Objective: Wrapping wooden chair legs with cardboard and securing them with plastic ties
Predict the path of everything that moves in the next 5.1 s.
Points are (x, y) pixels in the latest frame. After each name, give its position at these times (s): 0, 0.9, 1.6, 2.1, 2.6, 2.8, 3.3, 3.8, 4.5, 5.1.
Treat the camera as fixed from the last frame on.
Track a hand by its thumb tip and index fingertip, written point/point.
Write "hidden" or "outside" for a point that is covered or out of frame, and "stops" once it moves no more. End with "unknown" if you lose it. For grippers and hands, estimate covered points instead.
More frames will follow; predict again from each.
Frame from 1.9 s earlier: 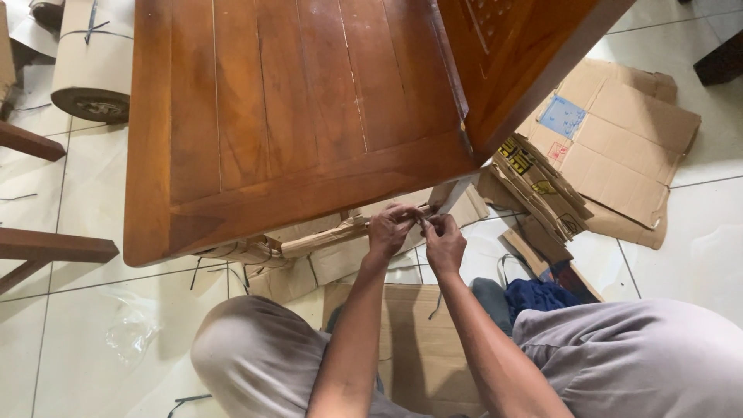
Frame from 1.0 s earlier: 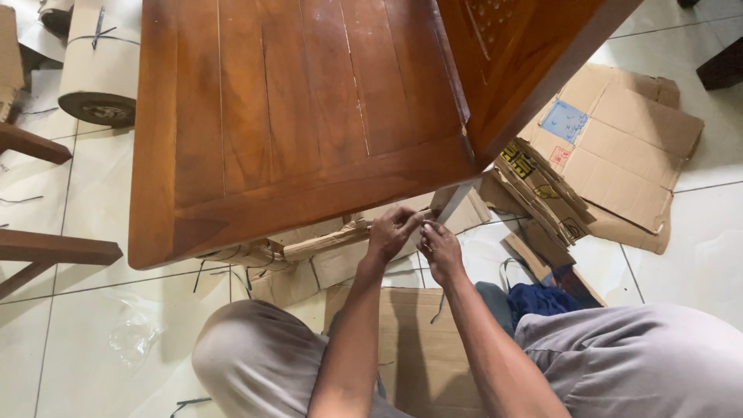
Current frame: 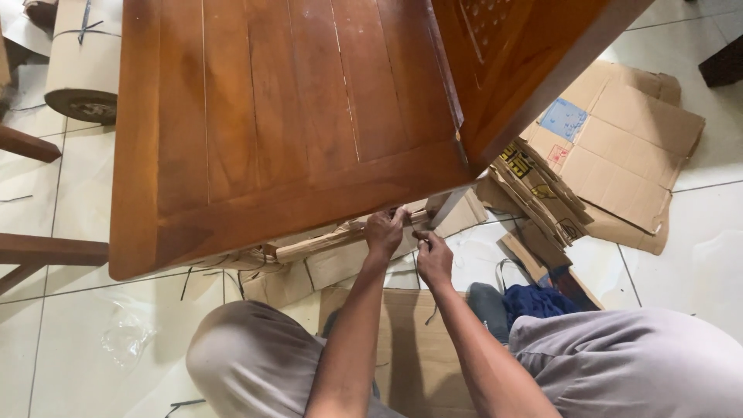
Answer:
left hand: (401, 210)/(398, 225) (402, 210)/(400, 218) (408, 205)/(399, 220) (404, 206)/(398, 220) (404, 225)/(404, 201) (406, 220)/(405, 205) (410, 221)/(405, 217) (411, 222)/(407, 220) (413, 222)/(408, 215) (412, 223)/(410, 223)
right hand: (421, 242)/(413, 234) (418, 240)/(416, 232) (414, 230)/(411, 233) (415, 232)/(411, 234) (417, 236)/(414, 236) (423, 233)/(416, 225) (412, 230)/(412, 223) (414, 230)/(410, 229) (416, 224)/(418, 222) (414, 223)/(417, 224)

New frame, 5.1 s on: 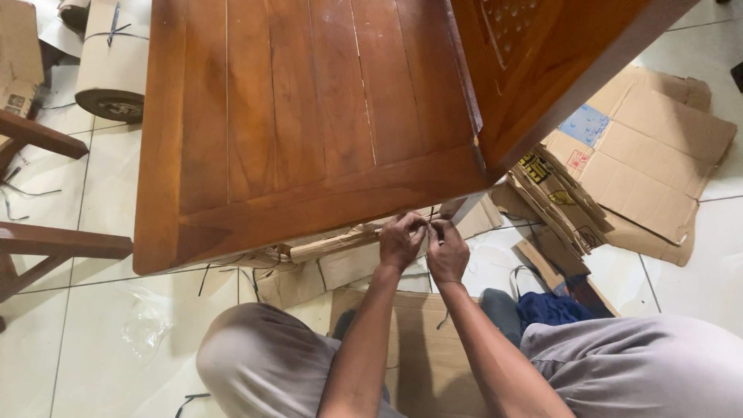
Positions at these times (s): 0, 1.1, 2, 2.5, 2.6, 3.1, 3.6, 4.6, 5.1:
black plastic tie: (445, 317) (445, 317) (445, 317) (445, 317) (445, 317) (445, 317) (445, 317) (445, 317) (458, 276)
right hand: (429, 226)/(432, 227) (426, 232)/(425, 230) (425, 229)/(422, 225) (423, 229)/(425, 226) (423, 229)/(425, 226) (425, 230)/(426, 228) (425, 234)/(426, 233) (424, 238)/(424, 241) (435, 289)/(444, 275)

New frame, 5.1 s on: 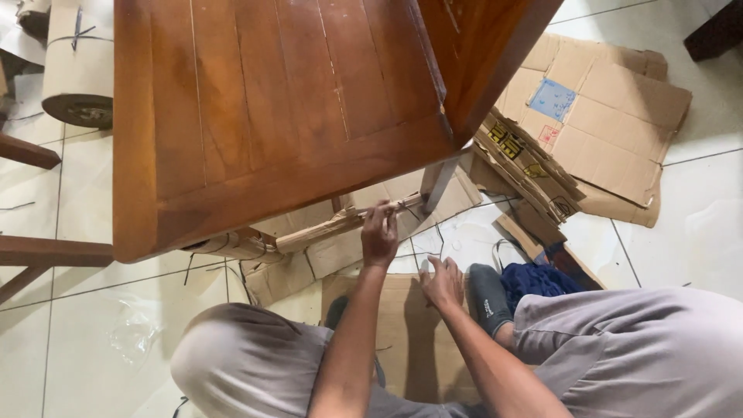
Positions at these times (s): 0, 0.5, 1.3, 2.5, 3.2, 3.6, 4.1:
black plastic tie: (439, 255) (432, 263) (442, 259) (403, 258) (387, 273) (374, 242) (357, 225)
left hand: (396, 212)/(396, 208) (407, 270)/(412, 267) (424, 266)/(422, 260) (374, 241)/(375, 235) (369, 221)/(367, 211) (365, 224)/(361, 216) (364, 225)/(360, 219)
right hand: (420, 272)/(428, 258) (434, 278)/(435, 266) (442, 274)/(443, 259) (409, 249)/(408, 251) (390, 253)/(396, 248) (380, 228)/(381, 222) (368, 227)/(369, 220)

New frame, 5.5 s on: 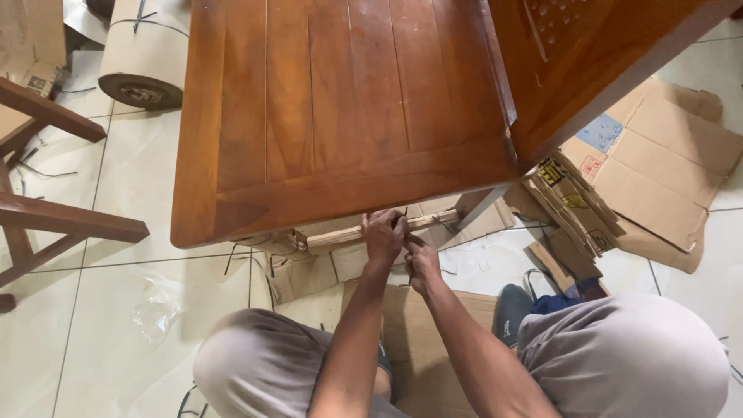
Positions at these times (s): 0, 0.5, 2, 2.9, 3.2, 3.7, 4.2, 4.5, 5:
left hand: (404, 219)/(404, 217) (409, 222)/(407, 219) (408, 229)/(408, 228) (409, 228)/(410, 225) (406, 228)/(410, 225) (395, 215)/(399, 213) (407, 227)/(405, 225) (402, 221)/(400, 222) (390, 216)/(388, 218)
right hand: (408, 241)/(405, 235) (410, 248)/(411, 243) (412, 232)/(421, 222) (412, 233)/(412, 227) (410, 233)/(407, 230) (411, 233)/(406, 231) (409, 231)/(404, 229) (408, 233)/(405, 229) (406, 250)/(405, 249)

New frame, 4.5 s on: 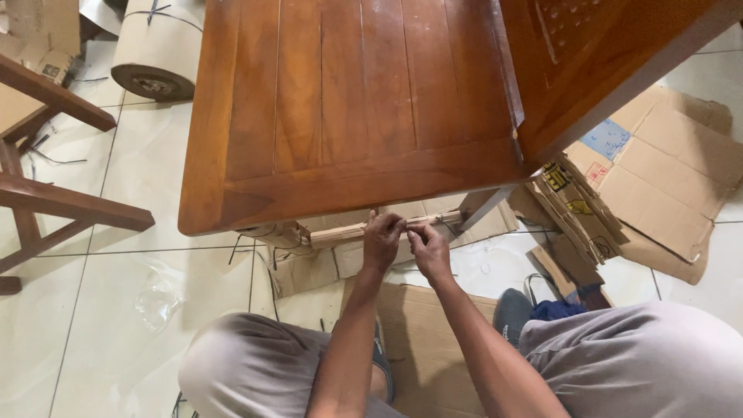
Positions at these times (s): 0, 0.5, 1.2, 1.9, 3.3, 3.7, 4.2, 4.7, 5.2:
left hand: (405, 220)/(404, 222) (393, 215)/(391, 218) (400, 211)/(394, 227) (403, 229)/(404, 216) (402, 229)/(402, 215) (404, 228)/(400, 212) (405, 229)/(398, 214) (405, 236)/(400, 231) (407, 239)/(405, 235)
right hand: (411, 233)/(408, 229) (408, 250)/(407, 249) (412, 243)/(411, 242) (415, 250)/(406, 244) (409, 231)/(407, 232) (411, 226)/(415, 227) (408, 231)/(406, 228) (408, 234)/(407, 232) (410, 240)/(408, 236)

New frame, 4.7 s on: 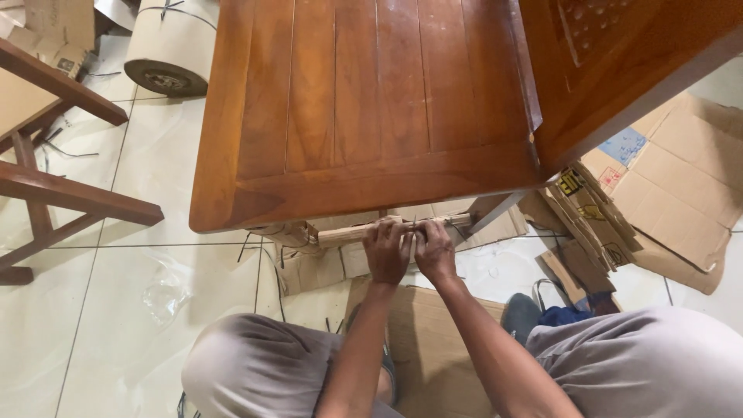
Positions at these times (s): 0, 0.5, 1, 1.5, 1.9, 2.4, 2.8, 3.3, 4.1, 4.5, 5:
left hand: (412, 235)/(407, 229) (414, 238)/(412, 233) (414, 237)/(411, 235) (404, 231)/(402, 229) (410, 228)/(405, 227) (410, 227)/(405, 227) (409, 227)/(405, 227) (424, 256)/(422, 252) (479, 292)/(481, 286) stops
right hand: (416, 233)/(414, 231) (417, 239)/(415, 235) (417, 241)/(413, 235) (416, 239)/(415, 237) (416, 239)/(418, 238) (414, 237)/(417, 242) (414, 241)/(416, 248) (452, 291)/(452, 290) (500, 301)/(501, 300) (519, 305)/(526, 299) (573, 287)/(575, 283)

